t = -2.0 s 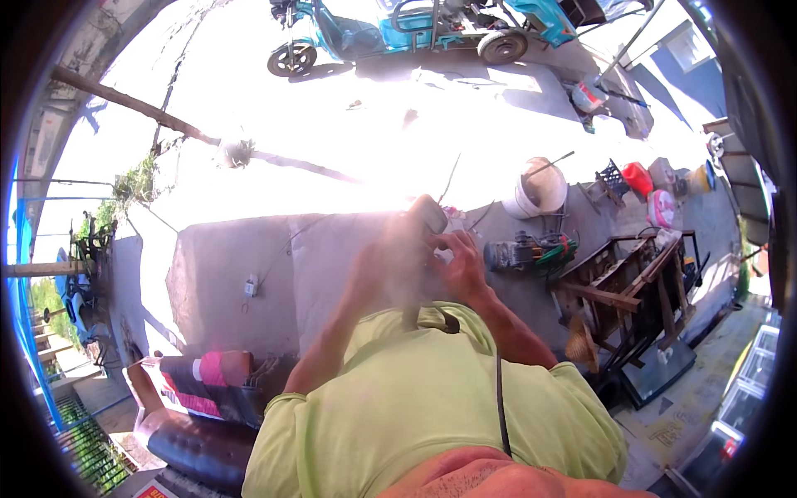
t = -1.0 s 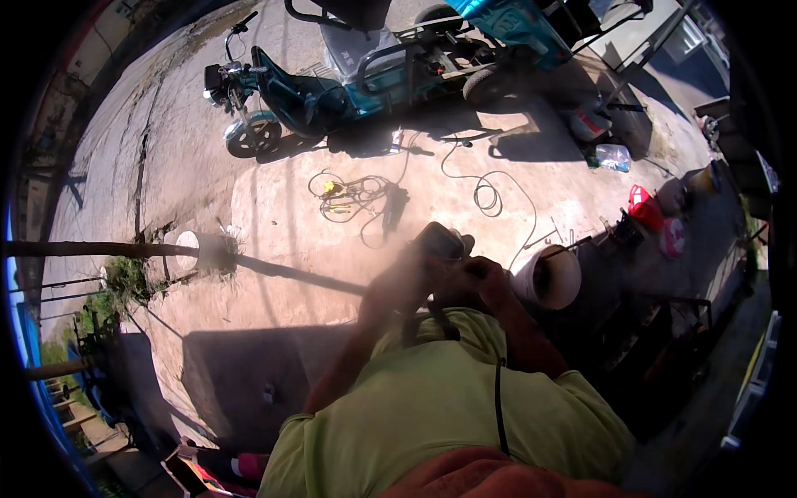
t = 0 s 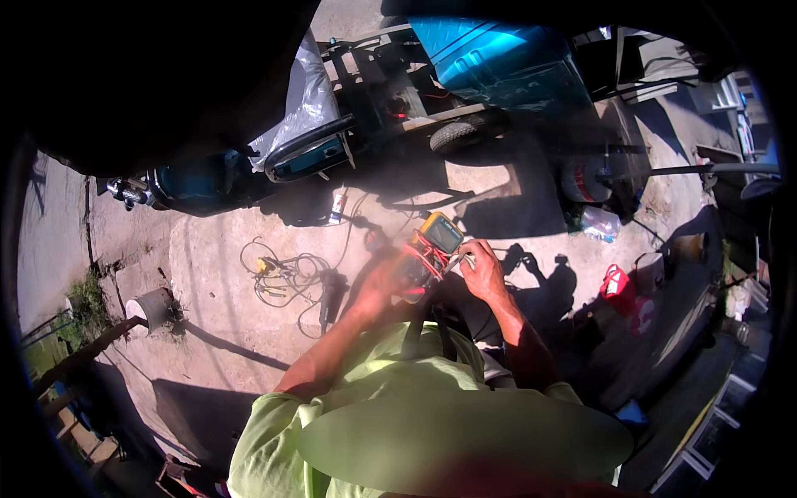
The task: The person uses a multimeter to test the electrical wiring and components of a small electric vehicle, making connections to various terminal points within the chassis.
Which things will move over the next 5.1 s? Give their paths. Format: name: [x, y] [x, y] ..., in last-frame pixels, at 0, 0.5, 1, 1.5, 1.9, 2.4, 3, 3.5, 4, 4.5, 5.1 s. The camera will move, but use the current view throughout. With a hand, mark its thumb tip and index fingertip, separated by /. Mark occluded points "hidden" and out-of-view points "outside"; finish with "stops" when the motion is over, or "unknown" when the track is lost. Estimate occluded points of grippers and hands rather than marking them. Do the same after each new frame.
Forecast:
yellow and green digital multimeter: [430, 249] [418, 158] [418, 135] [409, 132] [406, 135] [408, 134] [404, 131] stops
multimeter test leads with probes: [427, 255] [418, 160] [418, 136] [412, 135] [411, 142] [412, 141] [411, 137] [403, 127] stops
left hand: [405, 281]/[404, 260] [420, 181]/[418, 169] [413, 156]/[414, 149] [401, 139]/[398, 137] [402, 132]/[401, 123] [405, 136]/[401, 120] [402, 128]/[396, 116] [386, 116]/[388, 114] [388, 117]/[391, 116] [394, 119]/[394, 116] [396, 119]/[393, 116]
right hand: [466, 260]/[464, 250] [433, 154]/[420, 155] [426, 126]/[417, 129] [418, 127]/[411, 126] [420, 131]/[413, 125] [426, 122]/[419, 123] [425, 122]/[420, 119] [415, 146]/[415, 122] [419, 143]/[419, 126] [422, 137]/[423, 127] [423, 129]/[426, 124]

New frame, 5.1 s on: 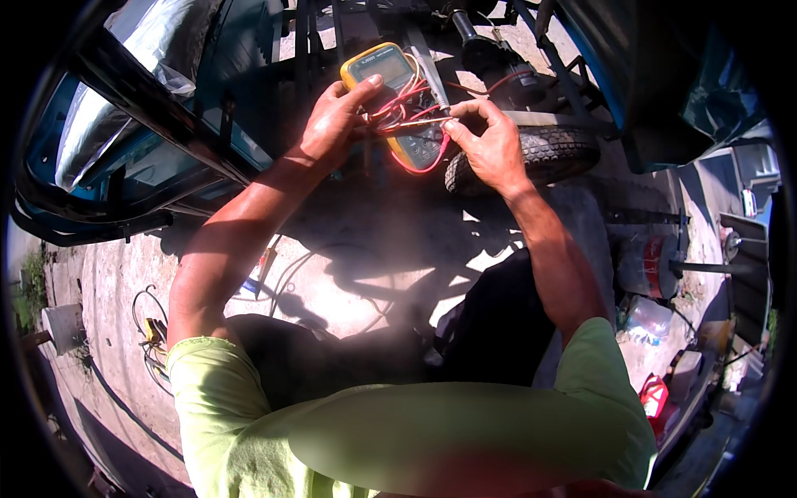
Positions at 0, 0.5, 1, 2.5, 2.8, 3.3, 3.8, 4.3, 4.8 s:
yellow and green digital multimeter: [395, 106] [404, 97] [411, 94] [403, 67] [416, 80] [417, 104] [424, 105] [420, 103] [426, 121]
multimeter test leads with probes: [411, 112] [423, 114] [430, 108] [423, 88] [433, 97] [431, 122] [441, 121] [434, 122] [432, 133]
left hand: [379, 80]/[375, 83] [398, 86]/[374, 75] [411, 91]/[382, 68] [395, 54]/[377, 50] [412, 76]/[385, 57] [415, 99]/[391, 81] [420, 107]/[400, 82] [416, 104]/[396, 80] [400, 77]/[416, 75]
right hand: [448, 125]/[455, 115] [440, 126]/[446, 112] [446, 114]/[447, 100] [457, 101]/[460, 103] [450, 119]/[461, 113] [454, 116]/[457, 113] [459, 113]/[457, 115] [462, 106]/[455, 102] [461, 106]/[460, 92]

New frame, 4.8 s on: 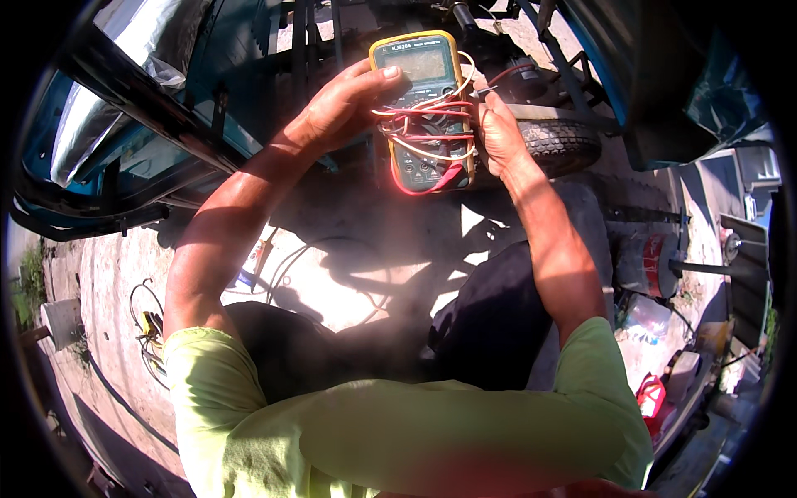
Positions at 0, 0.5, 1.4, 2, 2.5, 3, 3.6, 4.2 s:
yellow and green digital multimeter: [423, 112] [413, 72] [422, 106] [477, 44] [459, 56] [392, 44] [316, 38] [340, 154]
multimeter test leads with probes: [430, 124] [435, 76] [417, 92] [486, 117] [473, 133] [446, 138] [426, 169] [504, 114]
left hand: [396, 66]/[414, 64] [384, 35]/[404, 36] [335, 32]/[349, 50] [379, 199]/[370, 195] [413, 61]/[410, 28] [366, 7]/outside outside [336, 97]/[360, 115]
right hand: [460, 97]/[460, 83] [512, 80]/[424, 84] [470, 138]/[465, 101] [554, 96]/[517, 63] [531, 95]/[469, 70] [452, 112]/[442, 118] [432, 171]/[439, 179] [555, 79]/[554, 91]

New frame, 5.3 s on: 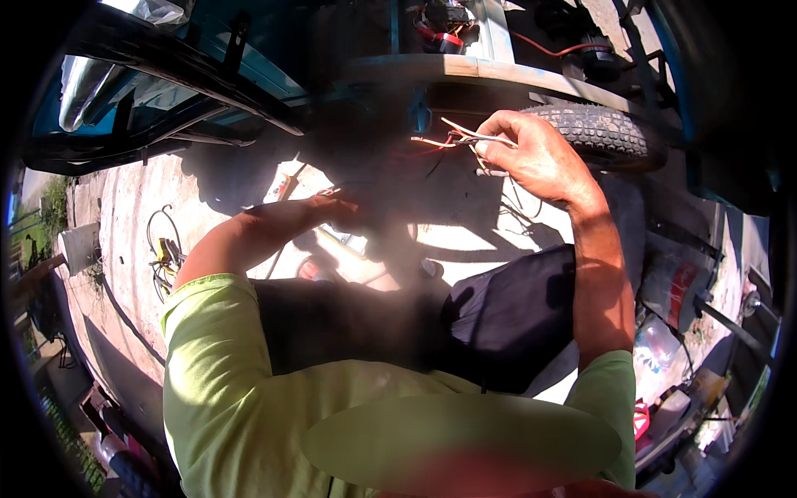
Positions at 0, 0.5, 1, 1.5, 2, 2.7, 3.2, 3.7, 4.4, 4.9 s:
yellow and green digital multimeter: [361, 237] [344, 228] stops
multimeter test leads with probes: [473, 139] [463, 153] [443, 157] [442, 62] [458, 97] [447, 91] [469, 121] [438, 85] [440, 78] [469, 74]
left hand: [385, 240]/[393, 243] [377, 175]/[387, 157] [445, 176]/[439, 159] [369, 82]/[371, 93] [412, 125]/[419, 117] [387, 35]/[388, 63] [464, 96]/[468, 120] [425, 34]/[433, 64] [433, 27]/[447, 43] [445, 67]/[456, 70]
right hand: [485, 145]/[485, 144] [476, 154]/[478, 152] [453, 169]/[448, 151] [520, 93]/[513, 109] [516, 107]/[487, 97] [517, 114]/[502, 96] [489, 124]/[471, 114] [496, 130]/[486, 119] [480, 122]/[464, 112] [544, 75]/[520, 55]

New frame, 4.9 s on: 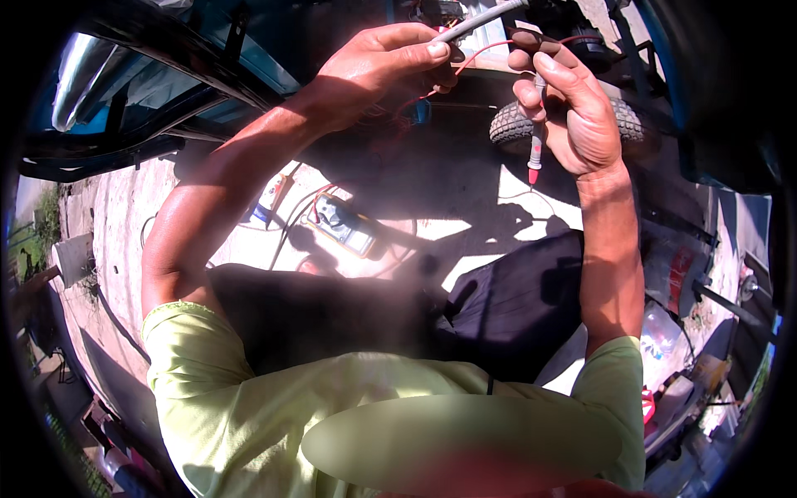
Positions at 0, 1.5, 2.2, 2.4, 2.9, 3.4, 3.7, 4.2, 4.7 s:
yellow and green digital multimeter: [344, 225] [495, 48] [613, 72] [611, 74] [586, 64] [589, 82] [594, 87] [588, 86] [582, 85]
multimeter test leads with probes: [471, 60] [507, 152] [505, 146] [498, 147] [486, 129] [503, 169] [521, 170] [517, 176] [518, 176]
left hand: [447, 53]/[455, 58] [465, 138]/[436, 24] [518, 41]/[503, 18] [537, 62]/[525, 54] [534, 72]/[507, 66] [539, 91]/[543, 77] [539, 97]/[547, 86] [533, 101]/[544, 91] [530, 101]/[541, 93]
right hand: [544, 59]/[520, 40] [598, 49]/[519, 31] [653, 72]/[566, 17] [646, 73]/[561, 22] [601, 57]/[547, 19] [628, 52]/[541, 15] [631, 54]/[545, 16] [626, 54]/[544, 17] [618, 49]/[538, 16]

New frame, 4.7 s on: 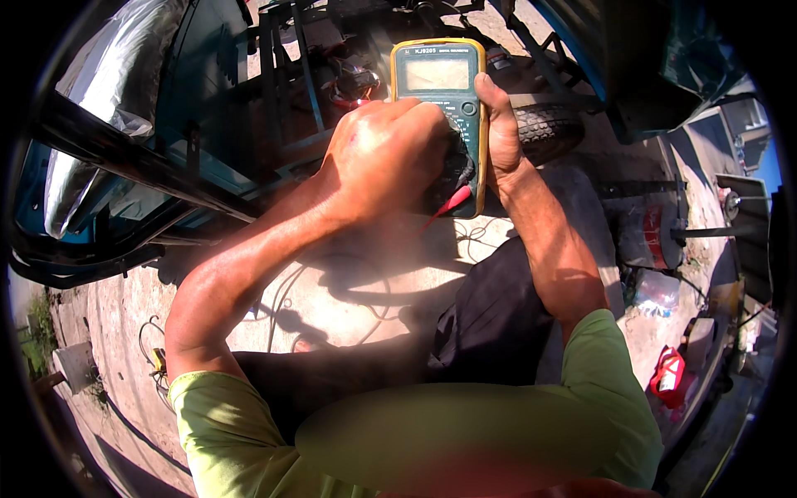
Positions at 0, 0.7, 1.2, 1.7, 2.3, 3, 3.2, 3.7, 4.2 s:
yellow and green digital multimeter: [438, 126] [449, 132] [437, 133] [433, 136] [399, 116] stops
multimeter test leads with probes: [438, 213] [433, 227] [425, 219] [425, 225] [416, 195] stops
left hand: [427, 148]/[431, 139] [398, 140]/[403, 129] [393, 134]/[408, 123] [405, 149]/[414, 127] [380, 129]/[369, 118] [387, 130]/[367, 123] [384, 128]/[367, 124] [363, 122]/[364, 117] [370, 123]/[367, 120]
right hand: [482, 69]/[416, 70] [503, 98]/[421, 88] [479, 110]/[414, 95] [477, 106]/[408, 99] [437, 103]/[413, 87] [428, 112]/[428, 118] [426, 114]/[426, 120] [421, 116]/[419, 110] [424, 114]/[423, 116]

